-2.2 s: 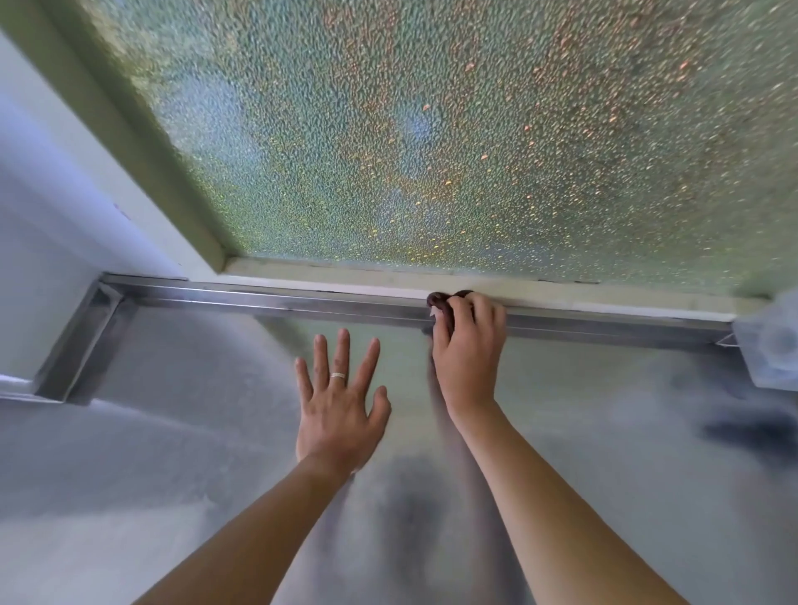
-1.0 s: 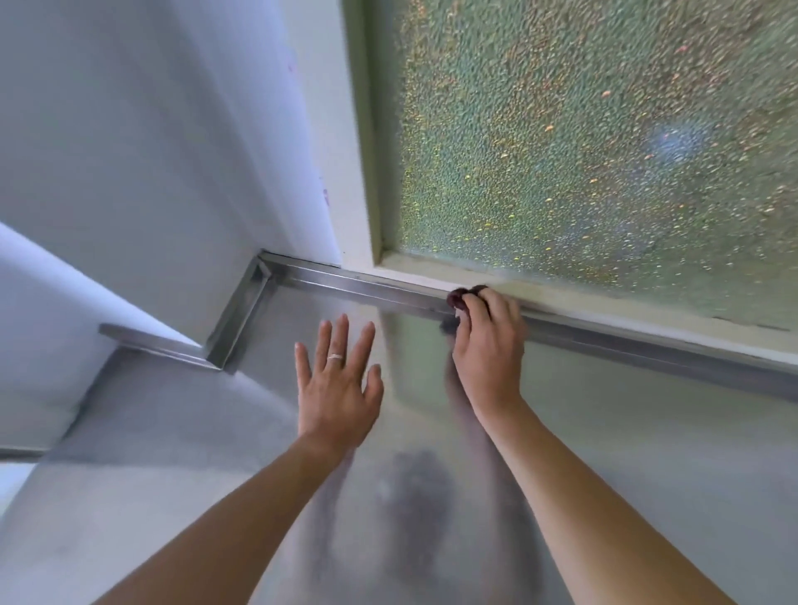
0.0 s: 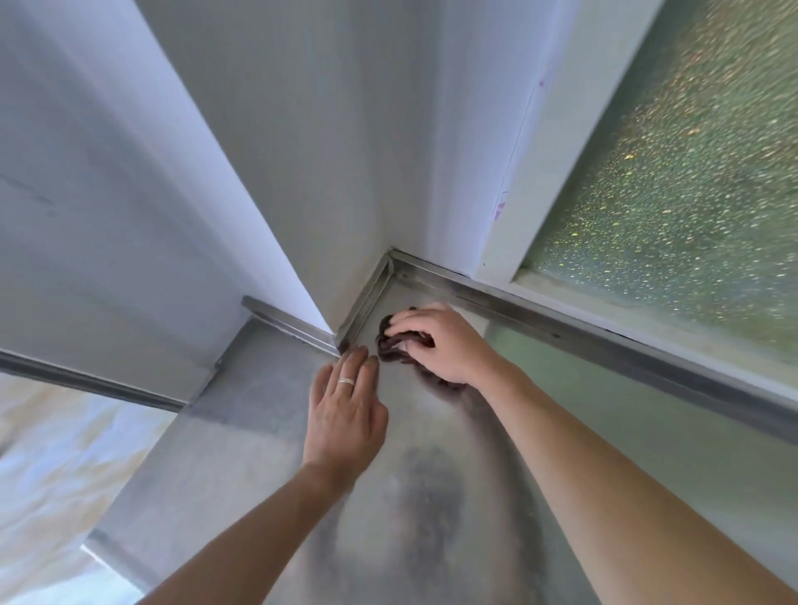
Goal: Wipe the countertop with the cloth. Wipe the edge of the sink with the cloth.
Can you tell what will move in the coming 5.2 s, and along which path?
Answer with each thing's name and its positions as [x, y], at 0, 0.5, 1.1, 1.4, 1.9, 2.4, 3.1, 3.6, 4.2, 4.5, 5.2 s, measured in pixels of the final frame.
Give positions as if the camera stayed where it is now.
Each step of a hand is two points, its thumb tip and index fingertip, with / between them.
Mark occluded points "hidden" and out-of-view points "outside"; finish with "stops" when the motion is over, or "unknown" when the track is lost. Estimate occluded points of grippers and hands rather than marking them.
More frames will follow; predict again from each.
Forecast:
dark brown cloth: [404, 341] [394, 347] [434, 311] [429, 398] outside hidden hidden hidden hidden hidden hidden
left hand: [368, 401]/[369, 367] [374, 398]/[373, 371] [375, 403]/[373, 380] [375, 408]/[375, 382] [436, 523]/[444, 489] outside unknown
right hand: [410, 339]/[391, 330] [402, 343]/[381, 337] [446, 321]/[429, 303] [442, 411]/[418, 398] outside outside unknown

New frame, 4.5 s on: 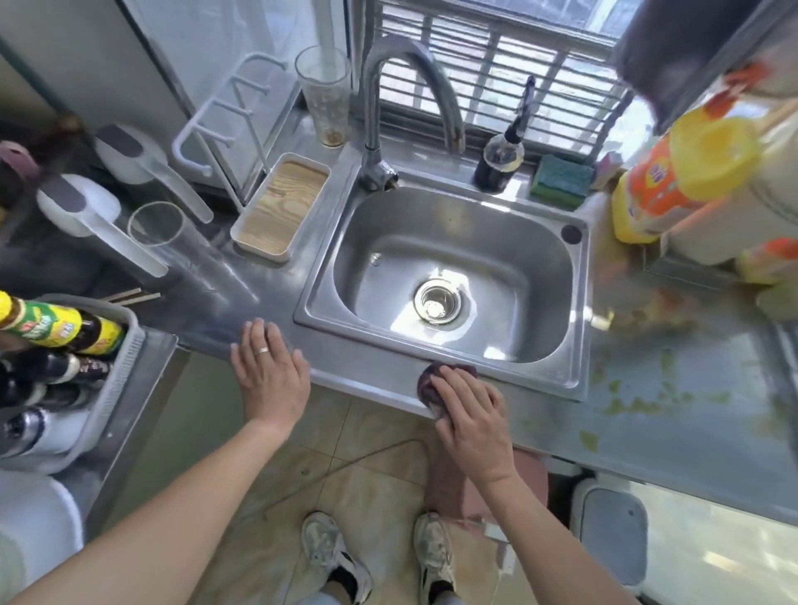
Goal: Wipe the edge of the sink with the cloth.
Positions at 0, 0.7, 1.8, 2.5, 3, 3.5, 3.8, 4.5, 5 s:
dark brown cloth: [441, 387] [478, 394] [615, 333] [597, 371] [620, 284] [699, 327] [644, 389] [739, 379] [765, 387]
left hand: [292, 354]/[269, 333] [429, 390]/[410, 367] [578, 399]/[584, 353] [576, 403]/[584, 351] [570, 406]/[580, 354] [611, 381]/[617, 337] [614, 381]/[618, 337] [613, 381]/[616, 338] [623, 380]/[616, 339]
right hand: [445, 408]/[438, 378] [479, 422]/[473, 390] [617, 345]/[617, 318] [611, 388]/[605, 352] [629, 300]/[622, 276] [703, 338]/[701, 316] [663, 414]/[657, 378] [754, 400]/[746, 371] [788, 406]/[780, 380]

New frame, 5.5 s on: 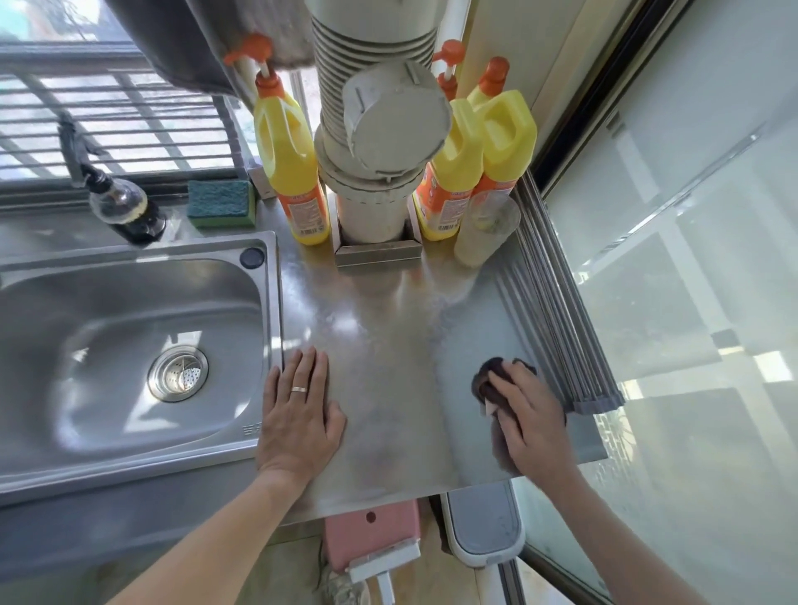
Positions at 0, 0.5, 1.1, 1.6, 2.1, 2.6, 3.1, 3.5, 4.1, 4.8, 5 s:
dark brown cloth: [497, 384] [427, 302] [402, 379] [391, 351] [451, 329] [357, 335] [404, 308] [452, 343] [416, 388] [406, 309] [378, 331]
left hand: [329, 406]/[318, 358] [333, 407]/[320, 358] [334, 405]/[319, 360] [329, 385]/[322, 358] stops
right hand: [506, 409]/[492, 376] [418, 318]/[416, 293] [442, 319]/[442, 302] [369, 339]/[384, 305] [432, 319]/[431, 297] [332, 333]/[324, 310] [385, 295]/[394, 273] [441, 340]/[438, 315] [402, 391]/[393, 358] [387, 305]/[389, 280] [358, 333]/[353, 306]

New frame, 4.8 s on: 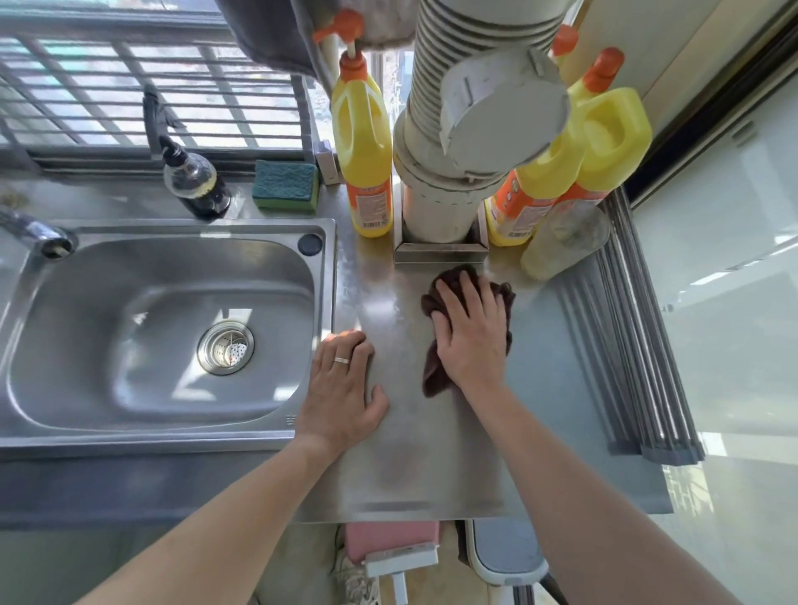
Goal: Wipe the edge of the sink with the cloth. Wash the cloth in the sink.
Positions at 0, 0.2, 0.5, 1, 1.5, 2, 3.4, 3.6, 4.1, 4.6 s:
dark brown cloth: [461, 317] [430, 337] [526, 386] [418, 333] [541, 432] [474, 361] [152, 360] [133, 347] [143, 302] [148, 307]
small chrome faucet handle: [56, 247] [56, 247] [56, 247] [56, 247] [56, 247] [56, 247] [56, 247] [56, 247] [62, 252] [72, 254]
left hand: [376, 389]/[367, 356] [375, 390]/[366, 358] [375, 390]/[367, 361] [366, 384]/[364, 358] [361, 395]/[364, 375] [368, 403]/[364, 371] [60, 376]/[76, 361] [49, 310]/[59, 311] [73, 247]/[75, 253] [92, 265]/[120, 276]
right hand: [442, 311]/[447, 284] [410, 336]/[407, 307] [516, 384]/[510, 352] [402, 332]/[394, 308] [537, 433]/[525, 404] [459, 363]/[452, 332] [106, 335]/[139, 327] [86, 320]/[122, 297] [113, 297]/[122, 272] [122, 310]/[139, 276]

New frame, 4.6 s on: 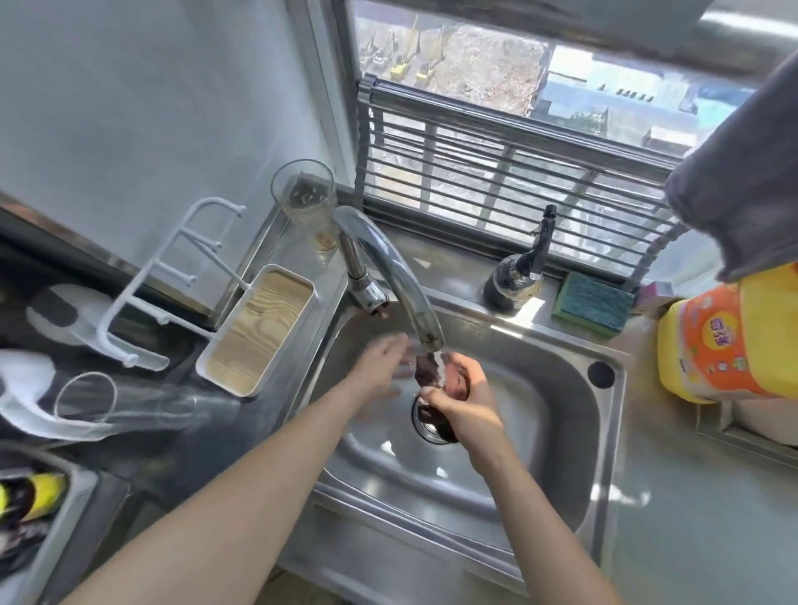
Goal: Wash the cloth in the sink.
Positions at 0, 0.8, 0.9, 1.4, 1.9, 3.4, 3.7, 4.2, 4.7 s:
dark brown cloth: [439, 389] [448, 400] [447, 406] [440, 404] [439, 428] [442, 405] [431, 402] [422, 386] [443, 391]
left hand: [405, 334]/[415, 345] [434, 380]/[451, 384] [442, 383]/[448, 379] [435, 396]/[437, 383] [441, 386]/[460, 407] [436, 380]/[436, 398] [416, 372]/[417, 380] [418, 352]/[424, 369] [436, 360]/[448, 380]
right hand: [430, 394]/[445, 360] [472, 382]/[455, 382] [472, 368]/[462, 384] [460, 386]/[459, 394] [433, 407]/[443, 414] [459, 373]/[467, 388] [426, 392]/[433, 402] [424, 356]/[424, 377] [446, 342]/[442, 362]

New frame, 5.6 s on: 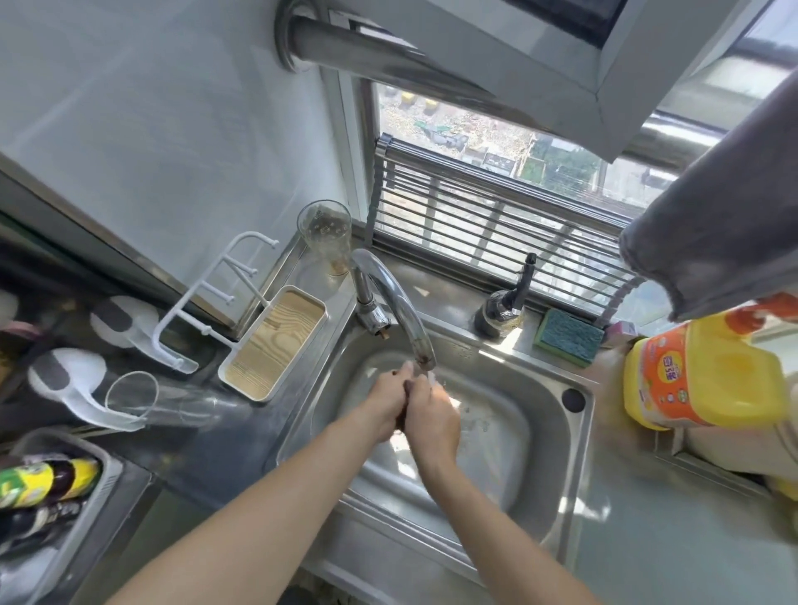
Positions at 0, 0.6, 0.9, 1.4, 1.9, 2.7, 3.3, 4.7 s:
dark brown cloth: [404, 407] [425, 408] [425, 419] [434, 425] [421, 407] [425, 411] [430, 409] [449, 410]
left hand: [413, 369]/[420, 384] [411, 396]/[407, 390] [410, 403]/[428, 412] [430, 392]/[441, 410] [431, 381]/[431, 394] [415, 402]/[419, 398] [408, 401]/[421, 419] [447, 378]/[446, 399]
right hand: [422, 384]/[412, 394] [447, 404]/[438, 387] [438, 404]/[436, 400] [446, 380]/[436, 399] [437, 369]/[424, 384] [440, 391]/[437, 388] [446, 391]/[436, 390] [456, 366]/[449, 379]

